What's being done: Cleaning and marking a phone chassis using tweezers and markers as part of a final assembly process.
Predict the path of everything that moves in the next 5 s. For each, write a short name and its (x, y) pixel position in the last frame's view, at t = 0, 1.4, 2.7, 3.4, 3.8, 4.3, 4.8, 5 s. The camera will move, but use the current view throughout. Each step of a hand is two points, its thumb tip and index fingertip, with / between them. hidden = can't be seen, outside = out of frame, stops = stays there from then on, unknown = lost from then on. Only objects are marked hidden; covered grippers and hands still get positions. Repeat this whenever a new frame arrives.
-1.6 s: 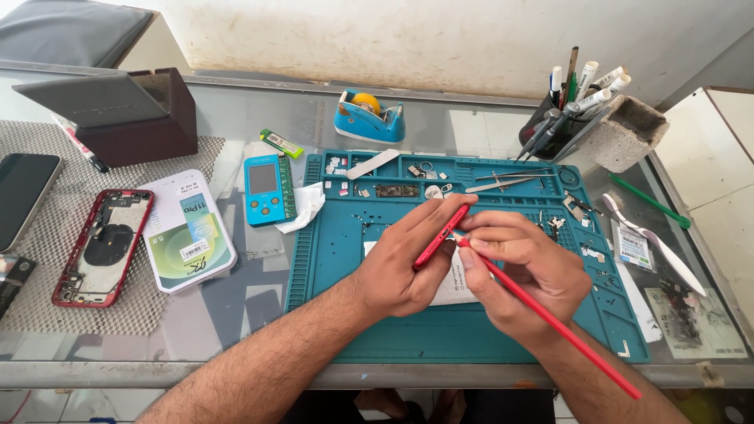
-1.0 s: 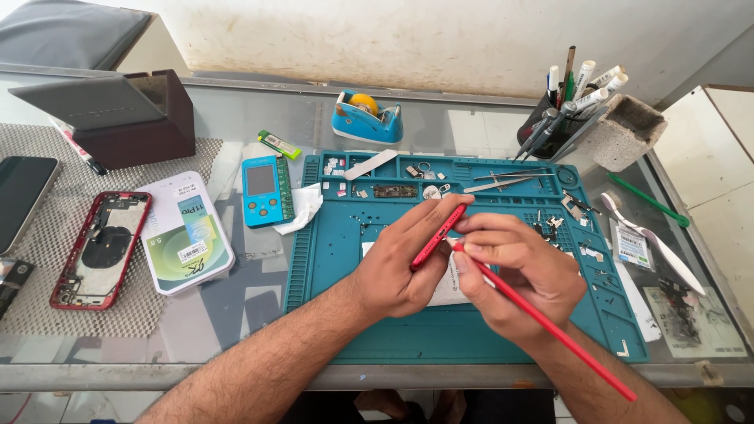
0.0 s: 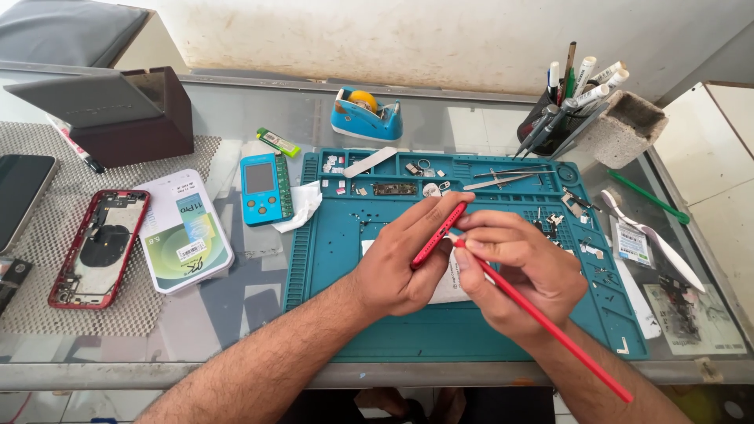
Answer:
red phone chassis: (438, 236) (436, 244) (429, 233) (429, 232) (428, 225) (423, 226) stops
long red pencil: (541, 319) (589, 235) (604, 234) (557, 278) (553, 293) (521, 329) (515, 327) (518, 321)
left hand: (441, 238)/(475, 193) (439, 262)/(473, 208) (453, 255)/(463, 178) (451, 241)/(454, 177) (429, 227)/(462, 180) (425, 233)/(450, 181) (414, 243)/(446, 185) (421, 239)/(445, 185)
right hand: (455, 253)/(466, 253) (521, 221)/(503, 204) (516, 210)/(496, 197) (479, 228)/(478, 203) (459, 253)/(470, 242) (438, 280)/(451, 276) (433, 280)/(444, 277) (436, 277)/(448, 273)

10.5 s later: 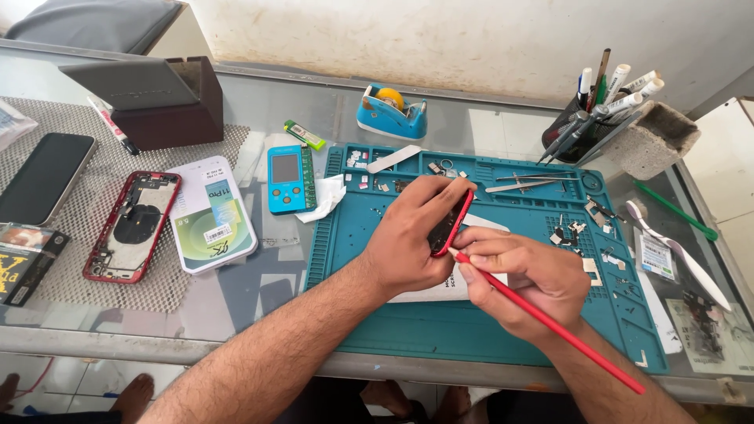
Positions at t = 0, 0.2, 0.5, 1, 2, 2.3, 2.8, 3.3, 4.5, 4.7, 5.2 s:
red phone chassis: (448, 224) (448, 224) (447, 222) (453, 234) (452, 240) stops
long red pencil: (547, 320) (550, 320) (554, 317) (571, 300) (580, 311) (585, 308) (585, 306) (583, 309) (577, 311) stops
left hand: (448, 240)/(474, 179) (450, 239)/(474, 180) (448, 239)/(474, 179) (454, 254)/(489, 188) (458, 253)/(485, 194) stops
right hand: (460, 273)/(471, 267) (462, 271)/(472, 266) (464, 272)/(474, 265) (485, 256)/(497, 246) (471, 256)/(489, 256) stops

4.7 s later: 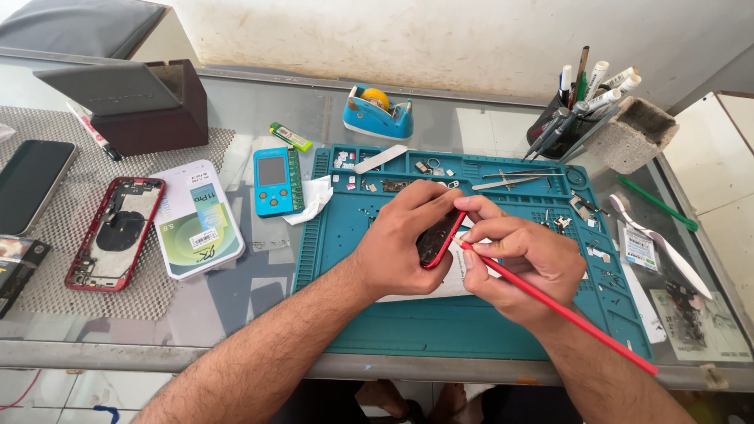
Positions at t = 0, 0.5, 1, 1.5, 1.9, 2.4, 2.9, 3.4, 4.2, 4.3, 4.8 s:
long red pencil: (557, 306) (556, 305) (581, 309) (516, 316) (511, 330) (589, 233) (592, 234) (591, 278) (552, 328) stops
left hand: (447, 251)/(469, 193) (446, 250)/(469, 193) (449, 253)/(472, 195) (446, 251)/(470, 192) (444, 247)/(466, 192) (442, 249)/(466, 190) (448, 257)/(478, 200) (450, 262)/(480, 204) (450, 251)/(477, 208) (450, 252)/(477, 208) (448, 252)/(481, 213)
right hand: (455, 255)/(472, 253) (456, 254)/(472, 251) (513, 242)/(513, 239) (475, 254)/(456, 238) (473, 260)/(449, 254) (545, 208)/(509, 196) (575, 188)/(504, 184) (499, 253)/(498, 232) (460, 262)/(476, 262) stops

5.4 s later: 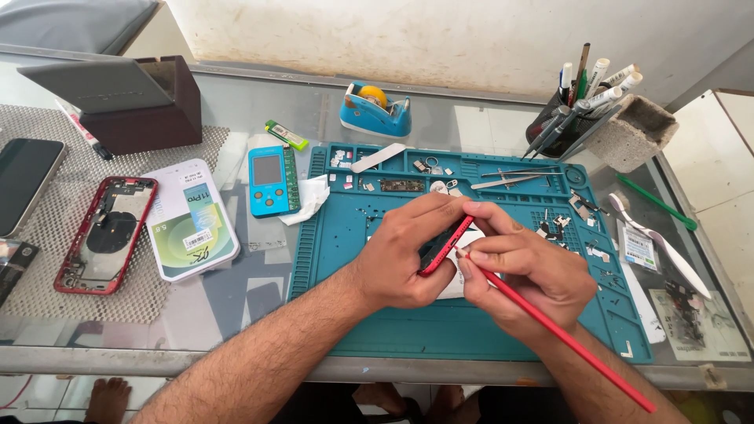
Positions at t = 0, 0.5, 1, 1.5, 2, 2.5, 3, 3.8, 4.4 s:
long red pencil: (555, 330) (556, 333) (558, 332) (564, 323) (563, 320) (565, 313) (566, 315) (565, 312) (564, 309)

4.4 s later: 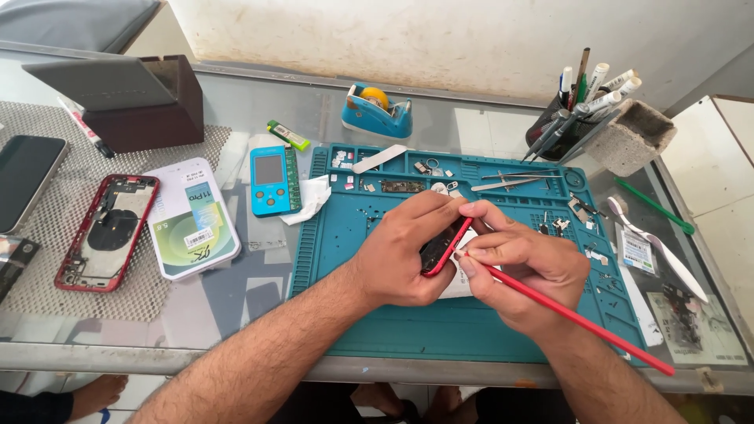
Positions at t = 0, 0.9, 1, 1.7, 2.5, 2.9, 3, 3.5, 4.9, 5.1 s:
red phone chassis: (443, 246) (443, 247) (444, 247) (443, 247) (417, 207) (448, 188) (430, 209) (420, 213) (399, 211) (402, 212)
long red pencil: (564, 311) (571, 311) (571, 310) (570, 313) (551, 288) (500, 295) (470, 311) (462, 330) (507, 283) (508, 282)
left hand: (455, 254)/(473, 207) (447, 254)/(475, 211) (447, 254)/(474, 211) (446, 253)/(475, 212) (460, 232)/(494, 200) (419, 207)/(396, 121) (432, 177)/(382, 136) (431, 159)/(417, 156) (415, 192)/(411, 149) (416, 193)/(411, 150)
right hand: (464, 263)/(474, 264) (470, 257)/(481, 257) (470, 255)/(482, 254) (470, 254)/(483, 253) (473, 221)/(479, 204) (475, 228)/(492, 236) (456, 244)/(460, 265) (417, 282)/(440, 282) (418, 271)/(427, 263) (420, 270)/(427, 263)

